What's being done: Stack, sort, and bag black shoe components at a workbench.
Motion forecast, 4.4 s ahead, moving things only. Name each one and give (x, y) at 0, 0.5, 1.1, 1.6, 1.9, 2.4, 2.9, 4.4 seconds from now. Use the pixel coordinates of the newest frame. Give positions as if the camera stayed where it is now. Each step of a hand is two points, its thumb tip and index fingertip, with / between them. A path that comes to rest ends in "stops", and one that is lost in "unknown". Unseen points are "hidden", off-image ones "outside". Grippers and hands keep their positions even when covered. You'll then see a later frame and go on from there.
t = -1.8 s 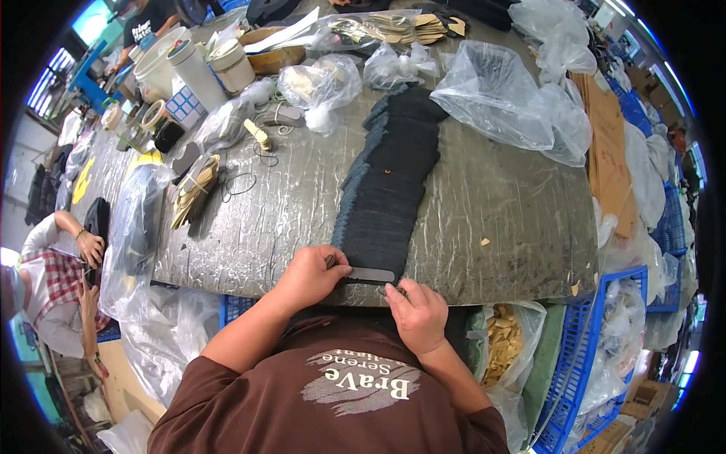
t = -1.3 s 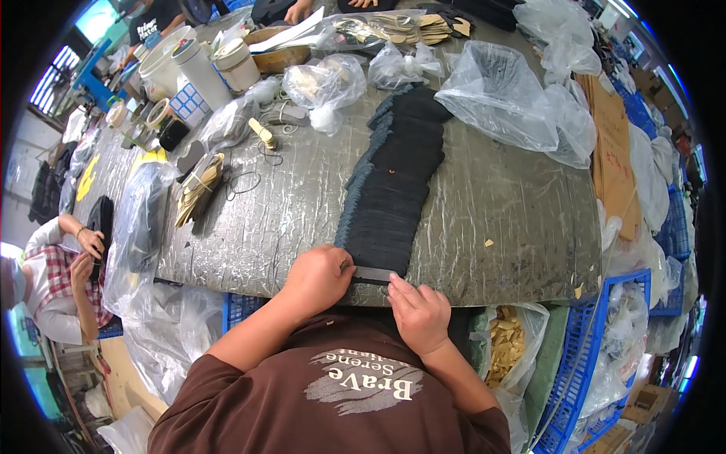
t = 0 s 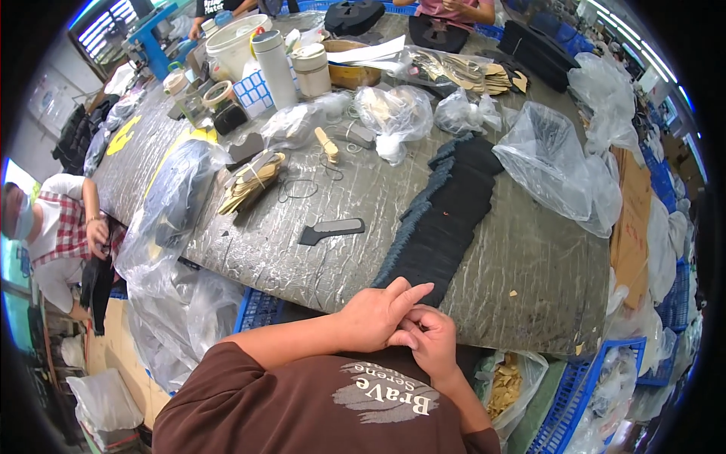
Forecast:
grey adhesive strip: hidden hidden hidden hidden (383, 331) (402, 305) (405, 301) (332, 238)
tan backing paper scraps: hidden (421, 328) (406, 337) (394, 343) (416, 338) (450, 329) hidden hidden
left hand: (414, 351)/(426, 285) (417, 354)/(431, 288) (400, 358)/(415, 288) (386, 373)/(395, 304) (384, 325)/(392, 310) (376, 302)/(372, 298) (385, 293)/(380, 291) (408, 346)/(416, 282)
right hand: (399, 323)/(398, 320) (400, 323)/(400, 324) (394, 326)/(391, 323) (377, 343)/(373, 340) (392, 332)/(392, 332) (463, 316)/(461, 316) (418, 326)/(417, 317) (397, 318)/(396, 312)

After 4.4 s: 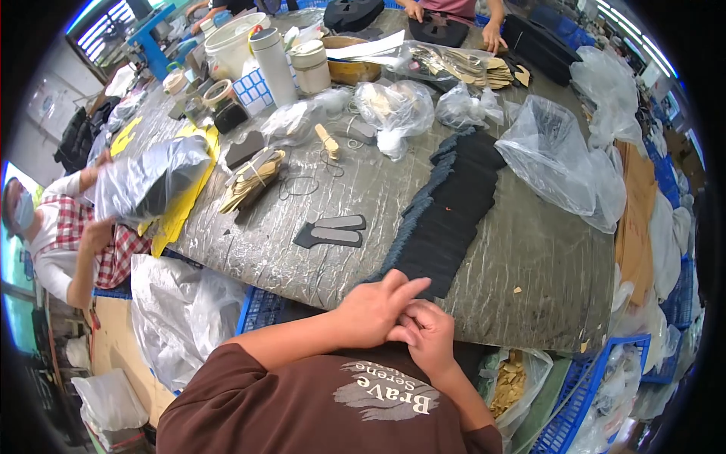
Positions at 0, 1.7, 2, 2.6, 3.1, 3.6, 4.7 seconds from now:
grey adhesive strip: hidden (400, 314) (402, 343) (398, 301) (394, 298) (393, 296) (336, 235)
black fabric shoe piece: hidden hidden (403, 289) (403, 289) (403, 289) (396, 288) (321, 240)
tan backing paper scraps: hidden (409, 339) (408, 349) (455, 329) hidden hidden (425, 316)
left hand: (411, 344)/(420, 279) (405, 301)/(415, 298) (398, 329)/(405, 319) (370, 289)/(366, 288) (371, 289)/(366, 287) (368, 286)/(363, 283) (418, 337)/(427, 284)
right hand: (400, 315)/(400, 310) (403, 317)/(402, 317) (406, 320)/(401, 317) (456, 316)/(462, 316) (413, 327)/(412, 311) (415, 326)/(412, 307) (397, 316)/(396, 311)

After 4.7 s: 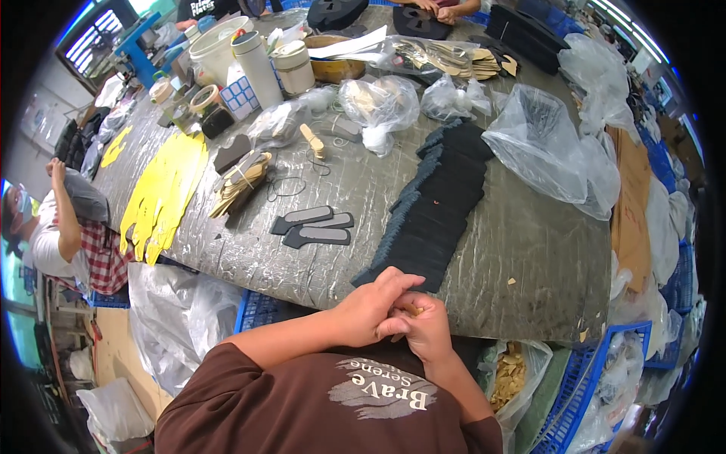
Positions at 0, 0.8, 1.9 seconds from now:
grey adhesive strip: hidden (404, 326) (396, 292)
tan backing paper scraps: (417, 311) (412, 305) (410, 327)
left hand: (409, 333)/(417, 278) (388, 313)/(392, 304) (376, 283)/(374, 279)
right hand: (388, 313)/(388, 307) (421, 301)/(417, 300) (411, 324)/(411, 314)

